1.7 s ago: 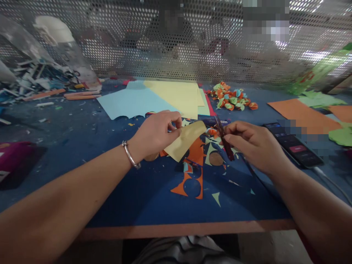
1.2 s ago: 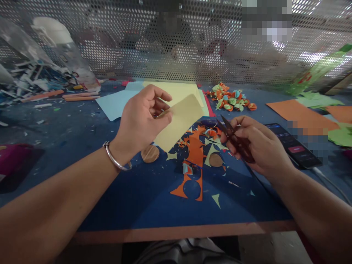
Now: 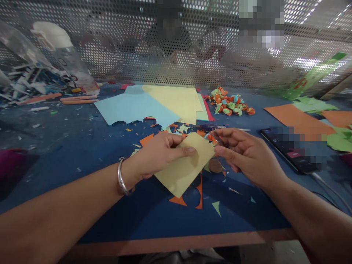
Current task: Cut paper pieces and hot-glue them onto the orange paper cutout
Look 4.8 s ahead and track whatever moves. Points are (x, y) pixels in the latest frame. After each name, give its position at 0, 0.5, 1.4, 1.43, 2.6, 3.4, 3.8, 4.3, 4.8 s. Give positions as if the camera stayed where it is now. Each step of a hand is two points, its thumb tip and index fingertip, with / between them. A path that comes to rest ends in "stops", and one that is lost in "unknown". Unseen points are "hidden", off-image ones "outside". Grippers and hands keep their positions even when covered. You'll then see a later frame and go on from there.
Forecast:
small yellow paper rectangle: (184, 164) (181, 156) (182, 156) (182, 157) (182, 160) (182, 164) (182, 173) (183, 175) (181, 177)
dark red scissors: (219, 141) (219, 148) (221, 148) (221, 148) (220, 150) stops
left hand: (199, 151)/(194, 158) (195, 144)/(193, 146) (195, 145)/(192, 149) (195, 145)/(192, 149) (197, 147)/(193, 152) (199, 151)/(194, 156) (200, 152)/(195, 156) (202, 153)/(196, 158) (202, 152)/(198, 159)
right hand: (213, 147)/(210, 135) (214, 152)/(210, 144) (214, 151)/(210, 146) (214, 152)/(210, 147) (213, 154)/(210, 153) (212, 153)/(211, 156) (212, 153)/(213, 158) stops

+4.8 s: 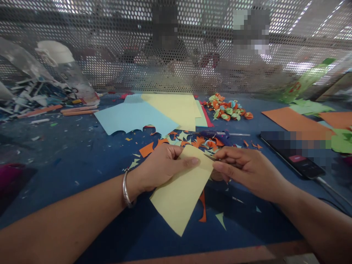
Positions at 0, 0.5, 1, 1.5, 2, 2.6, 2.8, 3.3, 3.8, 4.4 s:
small yellow paper rectangle: (182, 188) (183, 192) (185, 196) (186, 198) (187, 199) (187, 202) (187, 204) (186, 208) (185, 210) (185, 212)
dark red scissors: (219, 161) (217, 162) (217, 162) (217, 163) (216, 163) (216, 163) (216, 164) (215, 165) (215, 165) (214, 168)
left hand: (203, 161)/(199, 168) (203, 162)/(199, 170) (204, 166)/(202, 174) (206, 164)/(203, 171) (207, 166)/(204, 172) (209, 167)/(203, 175) (210, 169)/(201, 177) (212, 170)/(202, 179) (213, 175)/(203, 182) (211, 176)/(200, 186)
right hand: (211, 164)/(215, 170) (210, 165)/(214, 171) (211, 167)/(215, 174) (211, 167)/(213, 174) (209, 168)/(213, 174) (208, 167)/(212, 174) (208, 168)/(211, 174) (207, 168)/(210, 176) stops

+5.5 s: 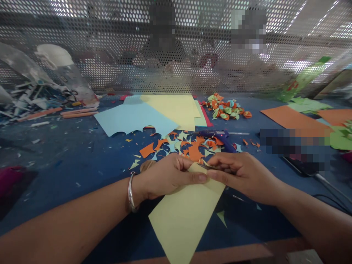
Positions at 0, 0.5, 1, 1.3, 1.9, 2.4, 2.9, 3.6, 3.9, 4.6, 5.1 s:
small yellow paper rectangle: (186, 213) (185, 214) (184, 215) (183, 215) (180, 217) (161, 190) (141, 172) stops
dark red scissors: (215, 169) (215, 170) (215, 170) (215, 171) (215, 172) (217, 167) (217, 170) (216, 178) (219, 172) (217, 167) hidden
thin yellow paper strip: hidden hidden hidden hidden (195, 164) (197, 159) (200, 166) (197, 175) (190, 153) (188, 158) (183, 154)
left hand: (213, 179)/(204, 189) (215, 182)/(201, 191) (213, 184)/(207, 192) (213, 185)/(203, 193) (215, 189)/(211, 194) (192, 166)/(184, 170) (203, 164)/(201, 152) (197, 179)/(204, 171) (193, 163)/(188, 154) (189, 151)/(195, 155) (191, 158)/(185, 157)
right hand: (206, 172)/(207, 177) (206, 173)/(207, 178) (206, 173)/(208, 178) (206, 174)/(209, 179) (206, 175)/(208, 180) (208, 171)/(209, 174) (206, 175)/(209, 179) (205, 188)/(211, 185) (208, 179)/(208, 170) (210, 164)/(209, 154) (196, 177)/(188, 172)

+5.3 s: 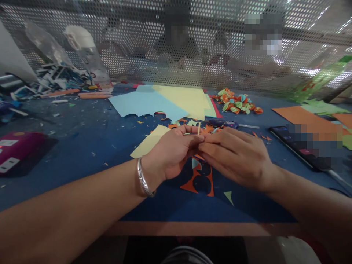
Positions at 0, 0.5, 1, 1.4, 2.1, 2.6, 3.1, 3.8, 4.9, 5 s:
thin yellow paper strip: (199, 131) (206, 141) (205, 143) (208, 146) (210, 153) (213, 150) (209, 147) (211, 142) (212, 147) (212, 146)
left hand: (205, 138)/(201, 133) (216, 147)/(221, 150) (220, 153)/(225, 137) (220, 159)/(221, 128) (218, 158)/(226, 143) (214, 156)/(210, 139) (212, 157)/(207, 139) (212, 149)/(204, 140) (217, 153)/(209, 145) (216, 153)/(209, 145)
right hand: (206, 151)/(200, 149) (217, 141)/(216, 144) (212, 147)/(212, 149) (211, 148)/(212, 150) (209, 154)/(217, 152) (212, 145)/(218, 146) (212, 148)/(213, 147) (213, 144)/(215, 144) (213, 147)/(215, 145) (212, 147)/(215, 145)

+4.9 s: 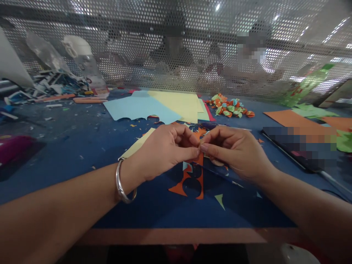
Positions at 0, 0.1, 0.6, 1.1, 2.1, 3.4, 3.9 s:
thin yellow paper strip: (200, 147) (199, 147) (199, 145) (198, 145) (199, 145) (189, 131) (187, 129)
left hand: (204, 153)/(197, 146) (203, 153)/(197, 146) (201, 155)/(197, 148) (197, 153)/(195, 148) (201, 155)/(197, 146) (196, 133)/(188, 129) (192, 132)/(186, 129)
right hand: (199, 147)/(203, 145) (199, 147)/(203, 146) (198, 147)/(204, 141) (197, 149)/(202, 141) (199, 144)/(205, 140) (228, 140)/(241, 145) (229, 140)/(240, 143)

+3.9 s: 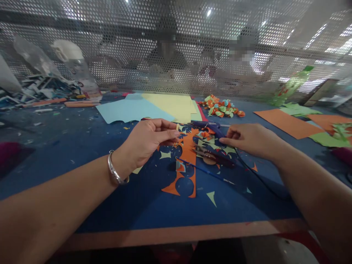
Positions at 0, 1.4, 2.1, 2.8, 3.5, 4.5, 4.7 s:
small yellow paper rectangle: (137, 169) (137, 169) (137, 169) (137, 169) (137, 169) (152, 106) (159, 126)
dark red scissors: (214, 156) (217, 153) (212, 145) (215, 144) stops
thin yellow paper strip: (178, 130) (181, 128) (178, 123) (129, 100) (126, 97) (122, 96) (112, 91)
left hand: (183, 133)/(178, 130) (185, 131)/(180, 129) (182, 126)/(177, 125) (135, 105)/(129, 102) (128, 103)/(123, 99) (128, 101)/(119, 97) (122, 97)/(111, 92)
right hand: (220, 139)/(231, 142) (212, 156)/(217, 157) (218, 152)/(220, 152) (222, 131)/(219, 136) (219, 127)/(220, 132) (171, 112)/(171, 118) (176, 131)/(181, 138)

